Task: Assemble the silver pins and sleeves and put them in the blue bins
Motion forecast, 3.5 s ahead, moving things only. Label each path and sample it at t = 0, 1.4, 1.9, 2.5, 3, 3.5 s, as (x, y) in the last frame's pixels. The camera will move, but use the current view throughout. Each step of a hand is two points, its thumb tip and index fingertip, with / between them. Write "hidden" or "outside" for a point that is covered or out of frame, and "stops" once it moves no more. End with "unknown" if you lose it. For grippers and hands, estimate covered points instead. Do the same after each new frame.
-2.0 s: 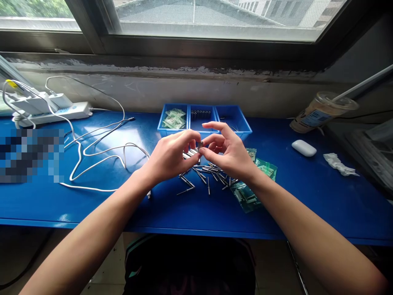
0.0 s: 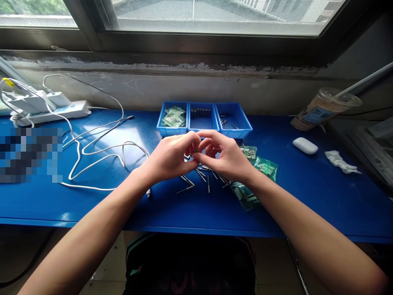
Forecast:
small silver metal sleeve: (196, 152) (198, 150) (198, 150) (197, 148) (201, 145) (203, 141)
left hand: (194, 156)/(195, 151) (194, 154)/(193, 146) (194, 156)/(194, 146) (194, 154)/(195, 146) (199, 150)/(199, 139) (203, 152)/(196, 139)
right hand: (195, 157)/(190, 138) (206, 150)/(209, 130) unknown

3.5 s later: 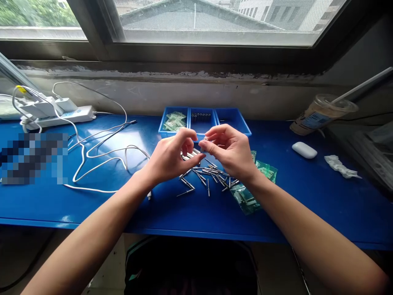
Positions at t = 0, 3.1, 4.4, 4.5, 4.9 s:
small silver metal sleeve: (203, 145) (209, 137) (206, 138) stops
left hand: (203, 156)/(196, 143) (149, 177)/(158, 184) (187, 144)/(192, 142) stops
right hand: (197, 149)/(203, 138) (200, 141)/(208, 136) (196, 145)/(206, 141) stops

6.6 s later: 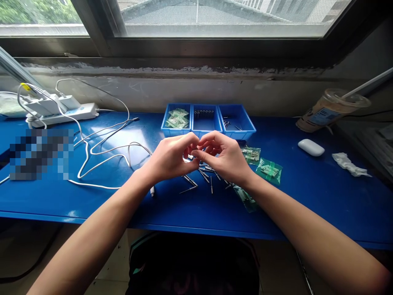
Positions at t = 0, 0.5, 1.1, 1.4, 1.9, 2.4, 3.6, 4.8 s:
right hand: (190, 156)/(196, 147) (190, 156)/(199, 146) (189, 158)/(199, 146) (189, 158)/(198, 149) (188, 158)/(200, 153) (188, 157)/(200, 154) (188, 156)/(200, 156) (188, 157)/(201, 158)

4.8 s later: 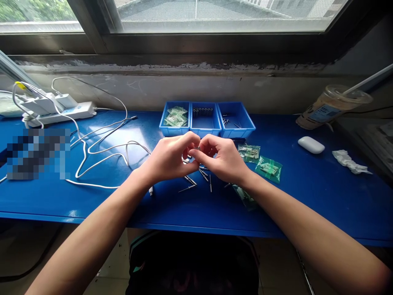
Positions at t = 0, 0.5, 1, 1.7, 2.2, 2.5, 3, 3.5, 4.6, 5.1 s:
left hand: (193, 158)/(195, 151) (193, 158)/(196, 152) (193, 158)/(195, 152) (194, 160)/(197, 153) (194, 161)/(197, 154) (194, 162)/(197, 155) (195, 161)/(197, 155) (194, 159)/(199, 153) (192, 140)/(189, 142) (194, 141)/(192, 143)
right hand: (187, 155)/(200, 156) (188, 155)/(200, 156) (188, 156)/(200, 157) (188, 158)/(201, 158) (189, 157)/(201, 159) (189, 156)/(200, 159) (189, 155)/(199, 159) (190, 155)/(200, 153) (207, 114)/(202, 113) (205, 113)/(201, 115)

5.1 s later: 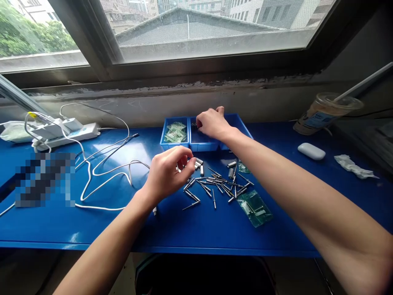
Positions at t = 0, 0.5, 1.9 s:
right hand: (204, 127)/(200, 129) (204, 124)/(200, 126) (219, 174)/(219, 174)

